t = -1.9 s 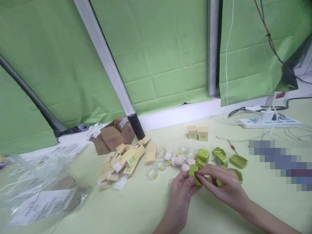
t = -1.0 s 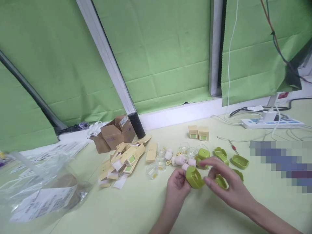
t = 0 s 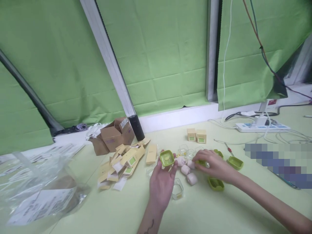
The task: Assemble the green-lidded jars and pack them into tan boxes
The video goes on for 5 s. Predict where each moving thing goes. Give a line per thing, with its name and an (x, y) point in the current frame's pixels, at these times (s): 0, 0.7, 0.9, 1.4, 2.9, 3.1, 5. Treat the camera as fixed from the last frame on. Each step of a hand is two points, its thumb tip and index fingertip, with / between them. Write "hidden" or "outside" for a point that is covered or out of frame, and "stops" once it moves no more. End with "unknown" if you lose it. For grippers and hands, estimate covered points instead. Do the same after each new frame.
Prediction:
green square lid: (167, 159) (197, 207) (195, 215) (196, 217) (201, 221) (202, 224) (203, 226)
pale pink rounded insert: (192, 178) (203, 181) (201, 209) (202, 213) (206, 218) (207, 222) (207, 220)
small yellow loop handle: (167, 159) (196, 207) hidden hidden hidden hidden hidden
left hand: (163, 160)/(166, 151) (187, 202)/(194, 192) (190, 199)/(196, 197) (191, 200)/(197, 198) (201, 205)/(205, 205) (200, 211)/(203, 213) (197, 209)/(203, 210)
right hand: (195, 162)/(193, 163) (204, 188)/(195, 172) (204, 220)/(193, 206) (204, 217)/(191, 203) (211, 224)/(194, 217) (216, 228)/(195, 220) (219, 231)/(199, 216)

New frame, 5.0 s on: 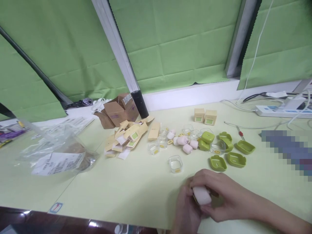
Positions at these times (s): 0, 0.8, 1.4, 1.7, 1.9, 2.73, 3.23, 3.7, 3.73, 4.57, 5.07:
green square lid: (196, 198) (191, 194) (189, 193) (190, 195) (191, 196) (191, 193) (193, 194) (187, 183) (188, 183) (189, 180) (212, 159)
pale pink rounded insert: (202, 195) (196, 192) (193, 191) (193, 191) (194, 192) (194, 191) (196, 192) (196, 193) (196, 193) (191, 190) (204, 160)
small yellow loop handle: hidden hidden hidden hidden hidden hidden hidden hidden hidden (188, 178) (193, 172)
left hand: (193, 185)/(198, 185) (206, 196)/(199, 190) (206, 194)/(193, 185) (206, 195)/(195, 187) (207, 198)/(196, 187) (205, 195)/(194, 185) (205, 195)/(198, 182) (191, 180)/(193, 177) (191, 180)/(194, 178) (188, 177)/(190, 182) (180, 171)/(170, 156)
right hand: (212, 205)/(194, 191) (214, 197)/(211, 196) (212, 195)/(201, 191) (211, 195)/(202, 192) (210, 196)/(204, 193) (205, 190)/(199, 187) (206, 190)/(203, 189) (203, 187)/(193, 182) (203, 187)/(192, 181) (198, 186)/(188, 183) (206, 168)/(202, 156)

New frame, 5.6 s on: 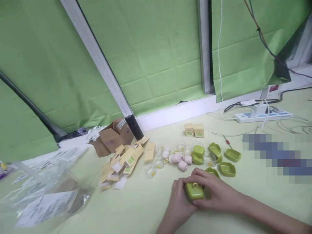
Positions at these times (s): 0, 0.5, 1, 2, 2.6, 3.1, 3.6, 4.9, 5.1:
tan box with green label: (150, 151) (150, 151) (160, 158) (199, 182) (196, 183) (179, 173) (185, 176) (197, 181) (195, 177)
small yellow loop handle: (195, 185) (191, 185) (189, 188) hidden hidden hidden hidden hidden hidden
left hand: (198, 205)/(191, 186) (190, 200)/(181, 172) unknown
right hand: (200, 203)/(183, 184) (197, 203)/(183, 185) (197, 205)/(182, 183) (201, 152)/(198, 146) (195, 165)/(194, 173) (197, 211)/(189, 204) (198, 193)/(188, 193) (204, 176)/(203, 179) (198, 169)/(197, 166)

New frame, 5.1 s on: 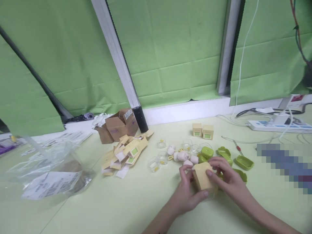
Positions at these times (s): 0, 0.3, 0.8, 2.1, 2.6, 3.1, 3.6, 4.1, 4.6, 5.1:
tan box with green label: (205, 177) (206, 182) (204, 183) (215, 130) stops
green square lid: hidden hidden hidden (218, 179) (197, 192) (196, 192) (200, 183) (188, 166) (187, 167) (190, 165)
pale pink rounded insert: (188, 164) (188, 164) (188, 164) (188, 164) (188, 164) (185, 177) hidden hidden hidden hidden
right hand: (208, 170)/(206, 167) (204, 173)/(201, 171) (203, 175)/(197, 165) (225, 183)/(217, 179) (204, 185)/(197, 184) (179, 147)/(177, 143) (182, 144)/(180, 140) (202, 159)/(198, 162) (206, 158)/(202, 161) (200, 161)/(194, 155)

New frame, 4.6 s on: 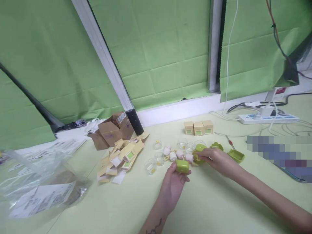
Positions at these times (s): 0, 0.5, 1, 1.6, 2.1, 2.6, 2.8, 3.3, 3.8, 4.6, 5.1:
green square lid: (182, 166) (185, 165) (190, 169) (191, 168) (193, 177) (195, 180) (193, 176) (167, 159) (188, 175) (190, 182) (195, 188)
pale pink rounded insert: hidden hidden hidden hidden hidden hidden hidden (182, 177) (190, 165) (191, 176) (193, 184)
small yellow loop handle: (199, 158) hidden hidden hidden (194, 177) (181, 169) (177, 166) (167, 160) hidden hidden hidden
left hand: (176, 165)/(183, 160) (178, 163)/(183, 156) (184, 168)/(191, 167) (186, 170)/(191, 166) (196, 179)/(191, 178) (187, 172)/(188, 172) (184, 169)/(190, 163) (163, 159)/(162, 151) (181, 166)/(189, 167) (187, 173)/(195, 171) (188, 177)/(190, 180)
right hand: (201, 156)/(197, 159) (194, 160)/(188, 155) (193, 169)/(191, 173) (194, 168)/(193, 172) (195, 184)/(190, 168) (196, 188)/(184, 175) (200, 184)/(190, 157) (185, 185)/(178, 173) (193, 170)/(187, 158) (191, 181)/(182, 172) (196, 189)/(187, 187)

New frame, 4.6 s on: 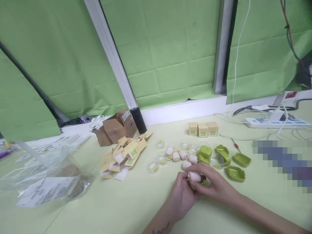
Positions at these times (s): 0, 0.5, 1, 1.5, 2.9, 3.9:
green square lid: (195, 183) (199, 189) (192, 183) (183, 170) (196, 173) (194, 181)
pale pink rounded insert: (195, 176) (197, 184) (191, 178) (182, 165) hidden hidden
small yellow loop handle: hidden hidden hidden hidden (193, 166) (194, 174)
clear square jar: (217, 162) (217, 162) (217, 162) (217, 162) (217, 162) (193, 190)
left hand: (191, 173)/(199, 172) (192, 178)/(194, 181) (187, 173)/(193, 170) (178, 161)/(183, 160) (199, 183)/(189, 172) (202, 198)/(188, 167)
right hand: (195, 182)/(186, 172) (200, 190)/(191, 187) (198, 182)/(187, 164) (206, 160)/(206, 143) (202, 187)/(196, 164) (197, 188)/(188, 175)

